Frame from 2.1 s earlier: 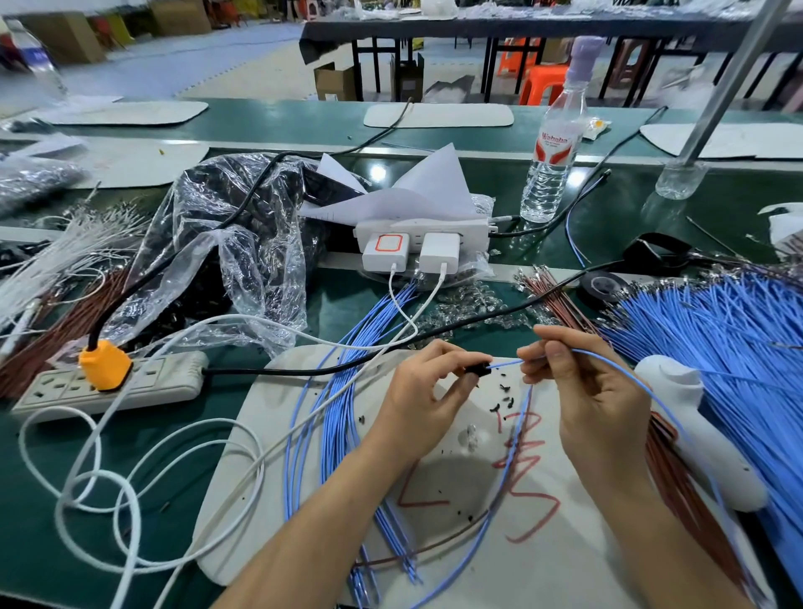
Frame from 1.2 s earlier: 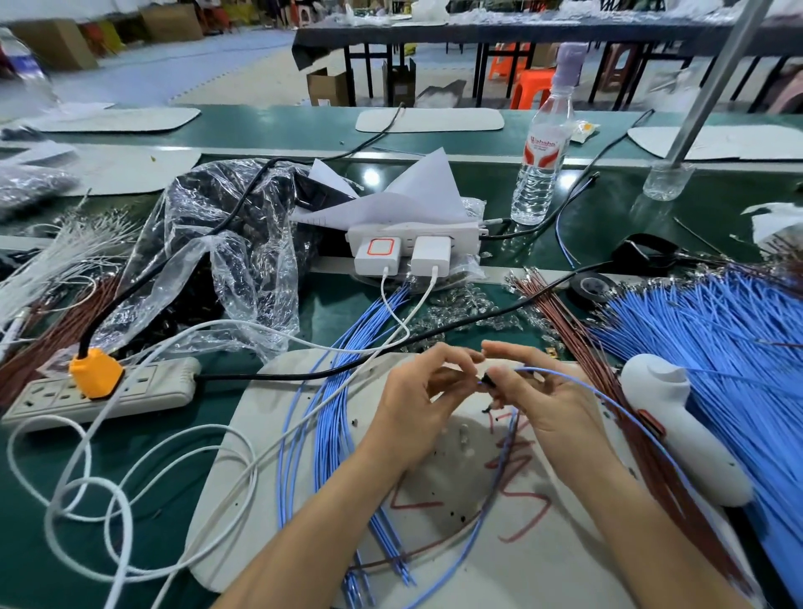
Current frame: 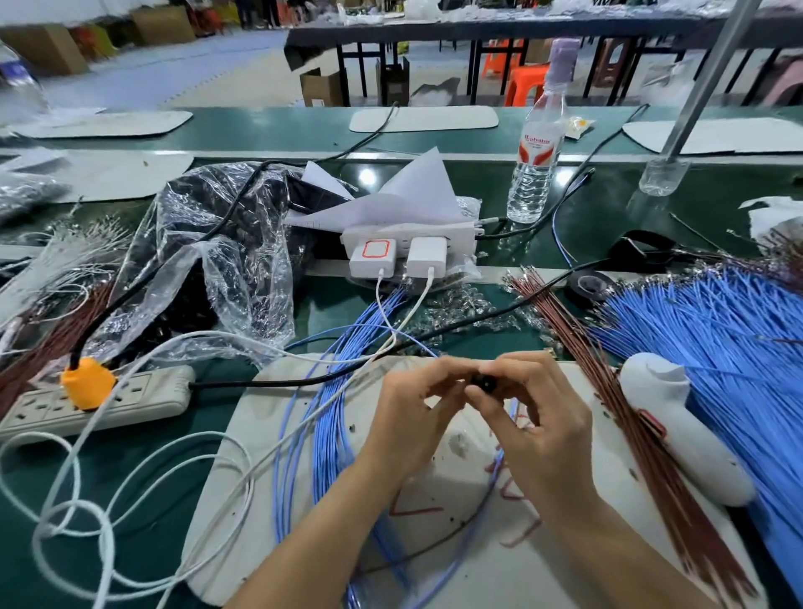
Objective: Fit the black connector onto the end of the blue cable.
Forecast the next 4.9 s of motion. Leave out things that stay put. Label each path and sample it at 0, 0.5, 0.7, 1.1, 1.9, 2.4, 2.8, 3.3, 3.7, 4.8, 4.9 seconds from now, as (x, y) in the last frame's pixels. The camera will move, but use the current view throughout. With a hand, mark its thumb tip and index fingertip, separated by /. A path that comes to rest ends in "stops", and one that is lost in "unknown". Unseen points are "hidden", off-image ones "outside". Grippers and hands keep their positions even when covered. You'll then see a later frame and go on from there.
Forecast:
black connector: (484, 382) (488, 384) (487, 386) (489, 390) (471, 371) (460, 360) (440, 346) (457, 363) (475, 383) stops
blue cable: (370, 326) (377, 326) (377, 325) (376, 327) (357, 321) (348, 322) (342, 317) (350, 316) (363, 320) stops
brown cable: hidden hidden hidden hidden hidden (609, 355) (572, 437) (534, 276) (590, 262) (530, 298) (533, 300)
left hand: (474, 380)/(490, 361) (479, 382)/(486, 370) (477, 386)/(483, 374) (478, 388)/(476, 382) (482, 381)/(480, 364) (474, 369)/(475, 357) (455, 358)/(457, 349) (460, 372)/(477, 354) (472, 390)/(489, 376) (485, 385)/(473, 367) (489, 389)/(478, 375)
right hand: (473, 383)/(483, 369) (472, 385)/(492, 380) (468, 386)/(494, 387) (470, 388)/(494, 390) (581, 370)/(589, 370) (616, 319)/(618, 319) (473, 379)/(478, 375) (572, 327)/(565, 314) (570, 334)/(543, 342) (467, 380)/(466, 346) (495, 361)/(491, 329)

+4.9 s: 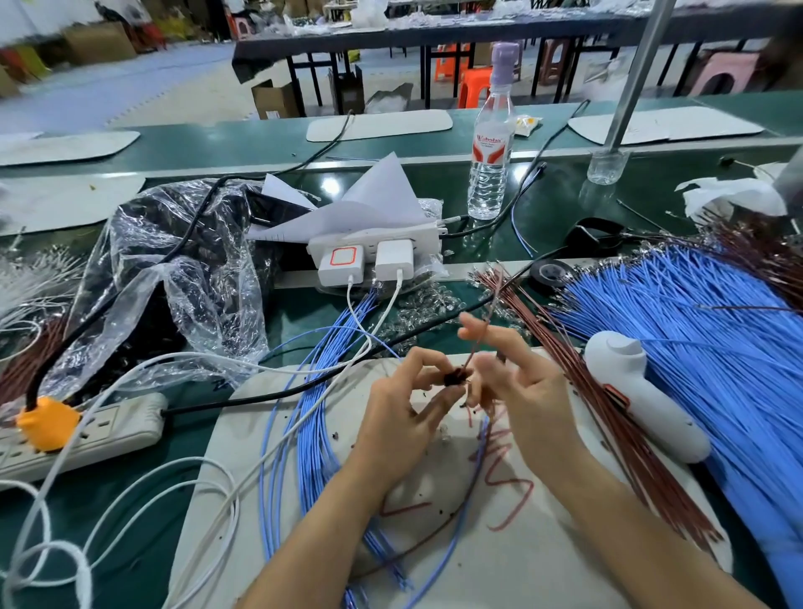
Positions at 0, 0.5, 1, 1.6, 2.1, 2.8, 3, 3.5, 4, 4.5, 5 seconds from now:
black connector: (455, 377) (458, 374) (546, 323) (474, 371) (473, 370) (464, 371) (465, 371) (469, 375) (466, 370) (468, 371) (464, 376)
blue cable: (334, 329) (333, 328) (423, 343) (341, 333) (342, 334) (345, 334) (344, 334) (346, 334) (339, 334) (334, 326) (334, 323)
brown cable: (496, 291) (513, 293) (429, 319) hidden hidden hidden hidden hidden hidden (309, 336) (305, 326)
left hand: (464, 382)/(452, 369) (459, 377)/(449, 369) (307, 352)/(331, 331) (465, 373)/(463, 357) (459, 372)/(463, 358) (459, 374)/(461, 362) (458, 373)/(464, 359) (447, 374)/(458, 366) (459, 375)/(457, 365) (454, 384)/(465, 371) (454, 380)/(461, 375)
right hand: (465, 353)/(460, 323) (463, 363)/(450, 344) (550, 307)/(597, 263) (458, 370)/(487, 308) (455, 373)/(479, 339) (454, 372)/(461, 362) (455, 372)/(464, 361) (461, 372)/(468, 360) (456, 374)/(464, 358) (454, 375)/(463, 360) (448, 379)/(465, 370)

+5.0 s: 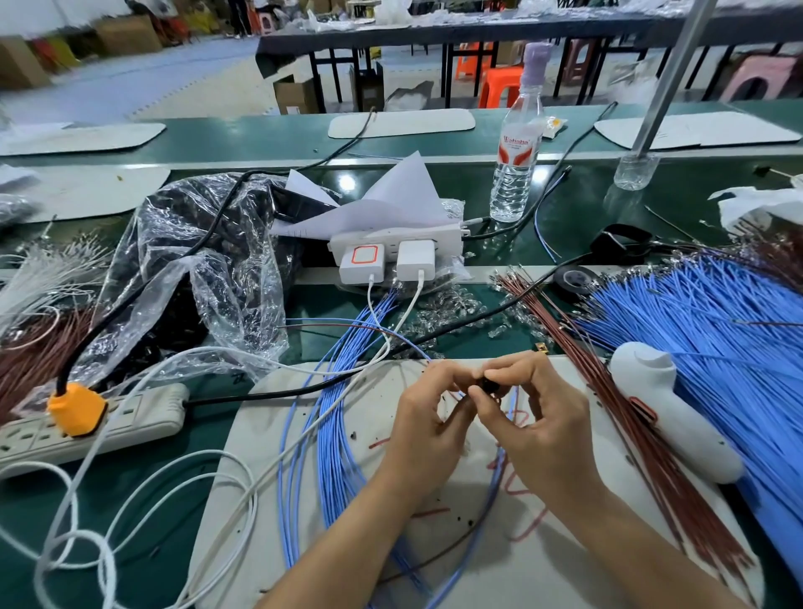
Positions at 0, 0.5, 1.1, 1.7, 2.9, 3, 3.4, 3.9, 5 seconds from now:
black connector: (488, 383) (471, 371) (480, 375) (484, 384) (486, 384) (487, 386) (488, 391) (484, 386) (448, 359)
blue cable: (358, 323) (358, 331) (358, 327) (367, 318) (373, 315) (374, 317) (375, 314) (374, 317) (360, 302)
brown cable: (329, 325) (329, 333) (330, 331) (337, 325) (342, 319) (343, 320) (345, 316) (347, 316) (331, 302)
left hand: (477, 386)/(484, 381) (466, 379)/(468, 352) (478, 378)/(474, 362) (479, 384)/(476, 373) (481, 384)/(485, 370) (482, 386)/(489, 371) (485, 389)/(488, 375) (491, 382)/(493, 366) (455, 362)/(462, 336)
right hand: (473, 386)/(490, 377) (481, 385)/(471, 364) (468, 390)/(471, 377) (472, 395)/(486, 398) (473, 394)/(492, 396) (476, 394)/(495, 395) (475, 395)/(494, 395) (474, 388)/(477, 376) (500, 328)/(488, 319)

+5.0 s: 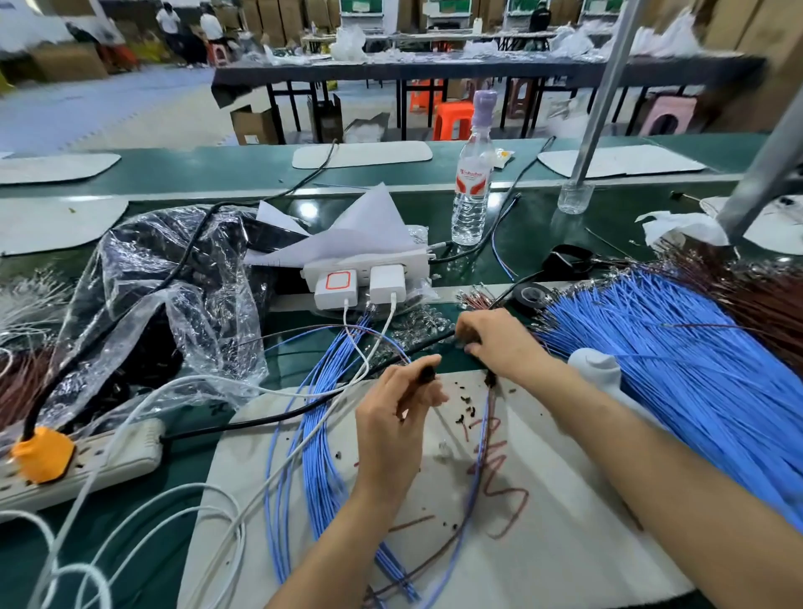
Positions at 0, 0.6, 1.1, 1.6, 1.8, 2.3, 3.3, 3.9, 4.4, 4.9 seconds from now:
black connector: (425, 374) (443, 386) (457, 400) (457, 408) (457, 406) (451, 409) (543, 355) (487, 382) (485, 387) (499, 382)
blue cable: (341, 326) (348, 329) (356, 328) (353, 330) (348, 328) (347, 330) (373, 383) (344, 398) (348, 401) (394, 380)
brown cable: (314, 328) (320, 330) (327, 327) (326, 328) (319, 326) (319, 328) (367, 390) (358, 410) (359, 413) (396, 397)
left hand: (432, 377)/(438, 352) (451, 393)/(456, 368) (453, 402)/(460, 379) (463, 410)/(464, 391) (460, 410)/(461, 389) (455, 405)/(455, 387) (436, 377)/(443, 365) (491, 387)/(493, 373) (487, 388)/(494, 369) (500, 381)/(512, 370)
right hand: (469, 343)/(458, 335) (465, 381)/(458, 377) (472, 388)/(468, 383) (467, 406)/(471, 402) (466, 402)/(469, 399) (453, 409)/(471, 408) (561, 332)/(511, 352) (504, 368)/(497, 373) (496, 372)/(487, 383) (516, 361)/(475, 383)

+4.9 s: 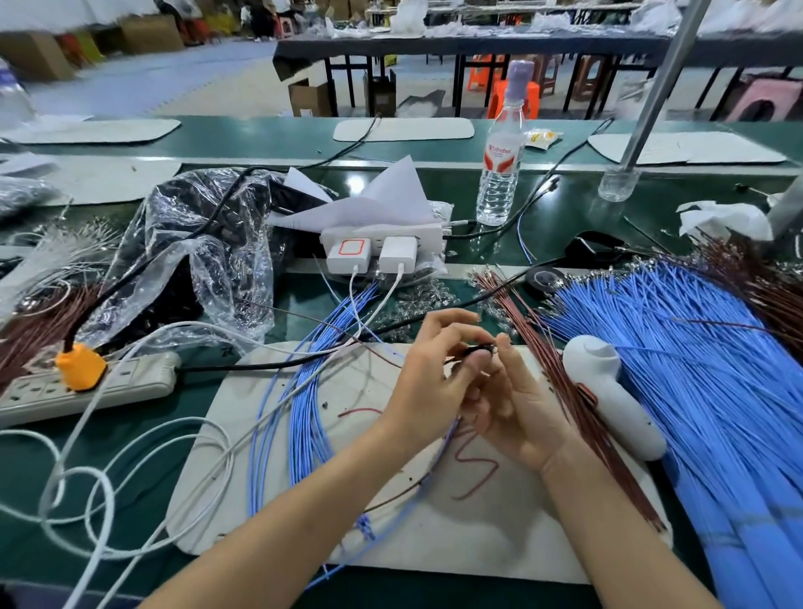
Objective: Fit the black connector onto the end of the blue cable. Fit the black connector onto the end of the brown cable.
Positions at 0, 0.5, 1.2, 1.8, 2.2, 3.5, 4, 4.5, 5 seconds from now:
black connector: (478, 352) (472, 359) (532, 340) (484, 352) (485, 351) (486, 372) stops
blue cable: (370, 334) (369, 334) (392, 365) (461, 481) (456, 487) (459, 473) stops
brown cable: (370, 350) (347, 323) (404, 361) (466, 483) (462, 486) (463, 473) stops
blue cable: hidden hidden hidden hidden (284, 403) (550, 365) (596, 339) (591, 338) (620, 342)
black connector: hidden hidden hidden hidden hidden hidden hidden (236, 370) (446, 353)
left hand: (481, 351)/(493, 341) (496, 344)/(496, 357) (447, 356)/(448, 338) (334, 432)/(343, 424) (341, 330)/(343, 318) (351, 403)/(375, 402) (203, 309)/(201, 306) (241, 362)/(256, 363) (439, 360)/(451, 336)
right hand: (493, 330)/(454, 349) (483, 346)/(453, 345) (545, 320)/(512, 332) (468, 359)/(483, 349) (480, 356)/(485, 346) (494, 337)/(490, 325) (510, 332)/(489, 342) (516, 329)/(481, 347) (552, 323)/(520, 330)

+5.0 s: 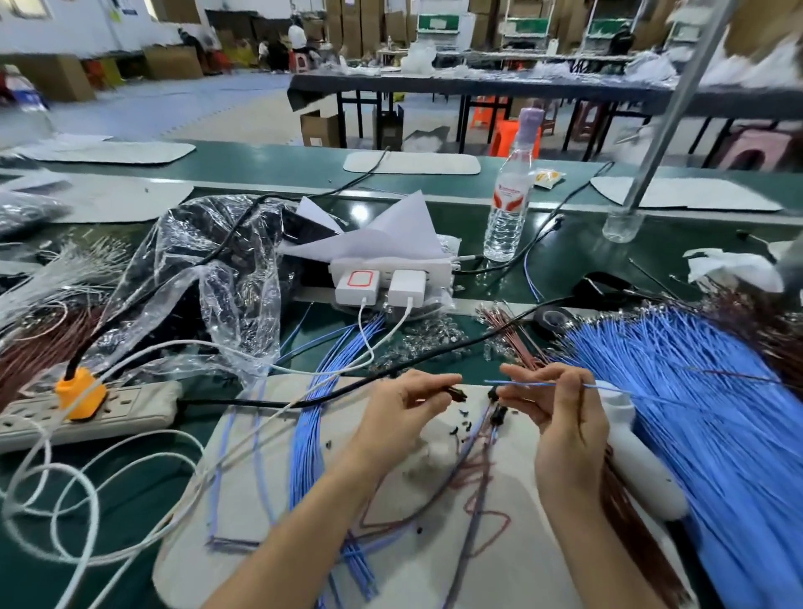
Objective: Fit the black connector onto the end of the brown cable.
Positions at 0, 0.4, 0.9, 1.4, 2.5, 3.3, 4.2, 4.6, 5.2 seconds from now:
blue cable: (640, 394) (617, 392) (575, 510) (606, 497) (616, 498) (585, 508) (605, 511) (615, 495) (622, 498)
black connector: (455, 394) (441, 391) (459, 395) (458, 399) (468, 413) (456, 403) (455, 400) (457, 409) (468, 420)
left hand: (448, 401)/(461, 377) (438, 397)/(452, 374) (455, 403)/(457, 385) (448, 404)/(461, 394) (455, 417)/(471, 409) (448, 404)/(465, 396) (449, 410)/(454, 395) (452, 412)/(461, 398) (460, 423)/(468, 407)
right hand: (568, 371)/(535, 375) (526, 380)/(507, 370) (473, 401)/(467, 390) (472, 402)/(468, 412) (480, 398)/(467, 410) (466, 401)/(461, 397) (463, 409)/(470, 407) (467, 419)/(464, 420) (477, 434)/(486, 437)

